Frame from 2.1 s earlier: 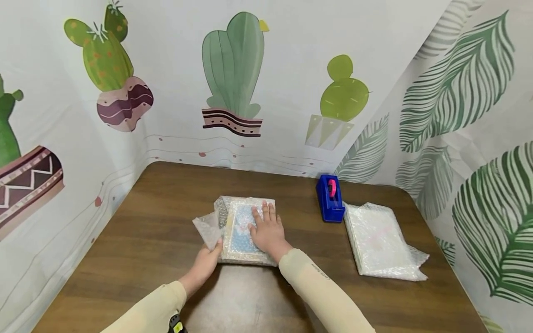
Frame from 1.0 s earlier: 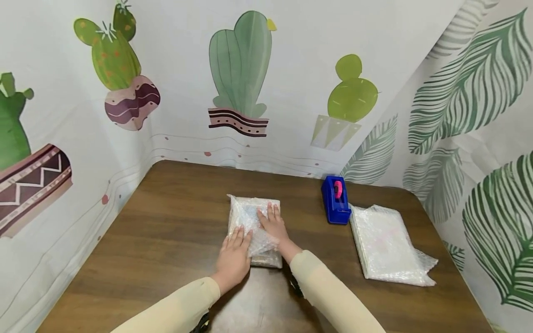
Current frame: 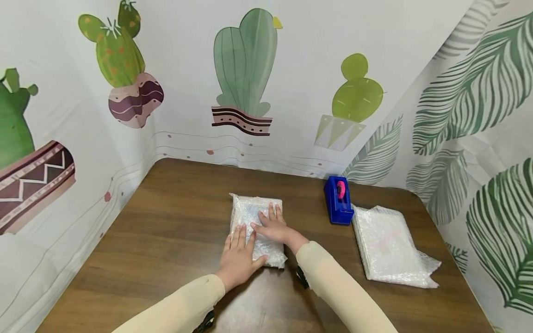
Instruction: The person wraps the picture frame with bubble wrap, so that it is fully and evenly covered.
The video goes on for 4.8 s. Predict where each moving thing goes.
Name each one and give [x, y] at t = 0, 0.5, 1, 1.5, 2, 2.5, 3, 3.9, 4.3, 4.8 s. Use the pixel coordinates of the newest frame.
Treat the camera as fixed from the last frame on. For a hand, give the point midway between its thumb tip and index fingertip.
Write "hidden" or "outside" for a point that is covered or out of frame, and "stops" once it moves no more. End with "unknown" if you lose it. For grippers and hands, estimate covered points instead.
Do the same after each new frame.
left hand: [260, 245] [256, 243] [235, 203] [243, 194] [235, 191] [236, 199] [242, 212] [253, 230] stops

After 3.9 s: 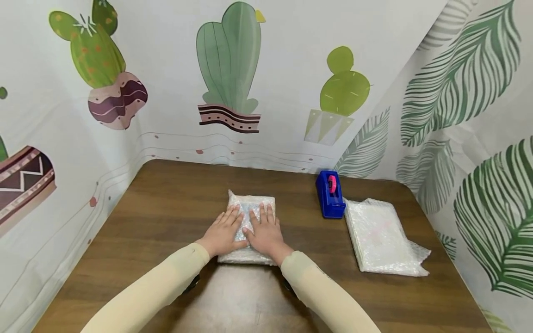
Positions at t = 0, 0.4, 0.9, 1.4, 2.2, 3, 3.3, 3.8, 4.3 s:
left hand: [245, 229] [248, 229] [248, 229] [249, 241] unknown

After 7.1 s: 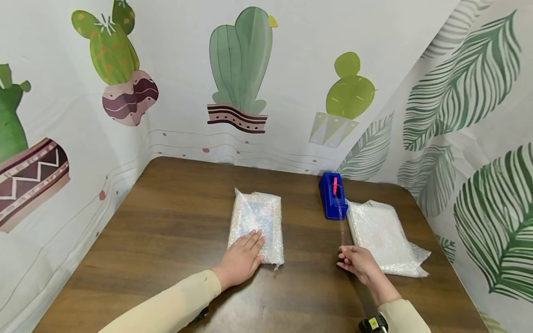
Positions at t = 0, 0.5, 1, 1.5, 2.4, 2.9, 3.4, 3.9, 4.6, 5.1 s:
strip of clear tape: [341, 229] [341, 228] [338, 229] [339, 229] [338, 223] [338, 223] [336, 230] [336, 231] [336, 230] [332, 220]
right hand: [342, 251] [341, 252] [339, 252] [340, 251] [340, 251] [339, 246] [336, 209] [338, 209] [334, 216] [331, 209]

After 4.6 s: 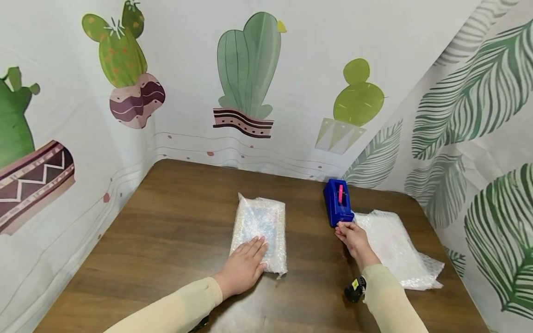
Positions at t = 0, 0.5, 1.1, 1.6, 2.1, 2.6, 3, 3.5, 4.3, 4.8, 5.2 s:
strip of clear tape: [341, 238] [337, 228] [266, 227] [250, 236] [249, 236] [248, 236] [249, 235] [254, 232] [261, 227] hidden hidden
right hand: [339, 224] [336, 216] [263, 224] [241, 234] [241, 237] [240, 234] [242, 236] [256, 232] [273, 223] [278, 218] [281, 240]

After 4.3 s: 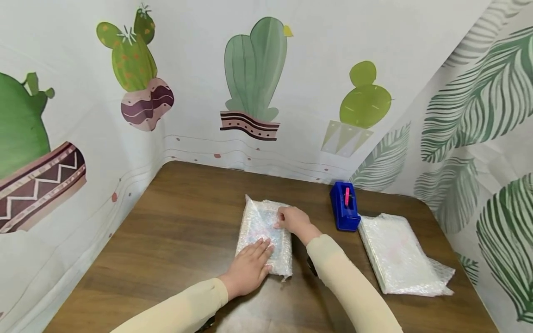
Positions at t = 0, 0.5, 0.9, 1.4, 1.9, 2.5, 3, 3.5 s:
bubble-wrapped picture frame: [265, 238] [265, 236] [265, 236] [266, 235] [264, 236] [265, 237] [285, 215] [348, 194]
left hand: [272, 257] [272, 257] [273, 257] [266, 247] [237, 253] [239, 256] [260, 234] [320, 210]
right hand: [278, 224] [284, 219] [286, 242] [288, 253] [288, 254] [288, 255] [314, 234] [373, 210]

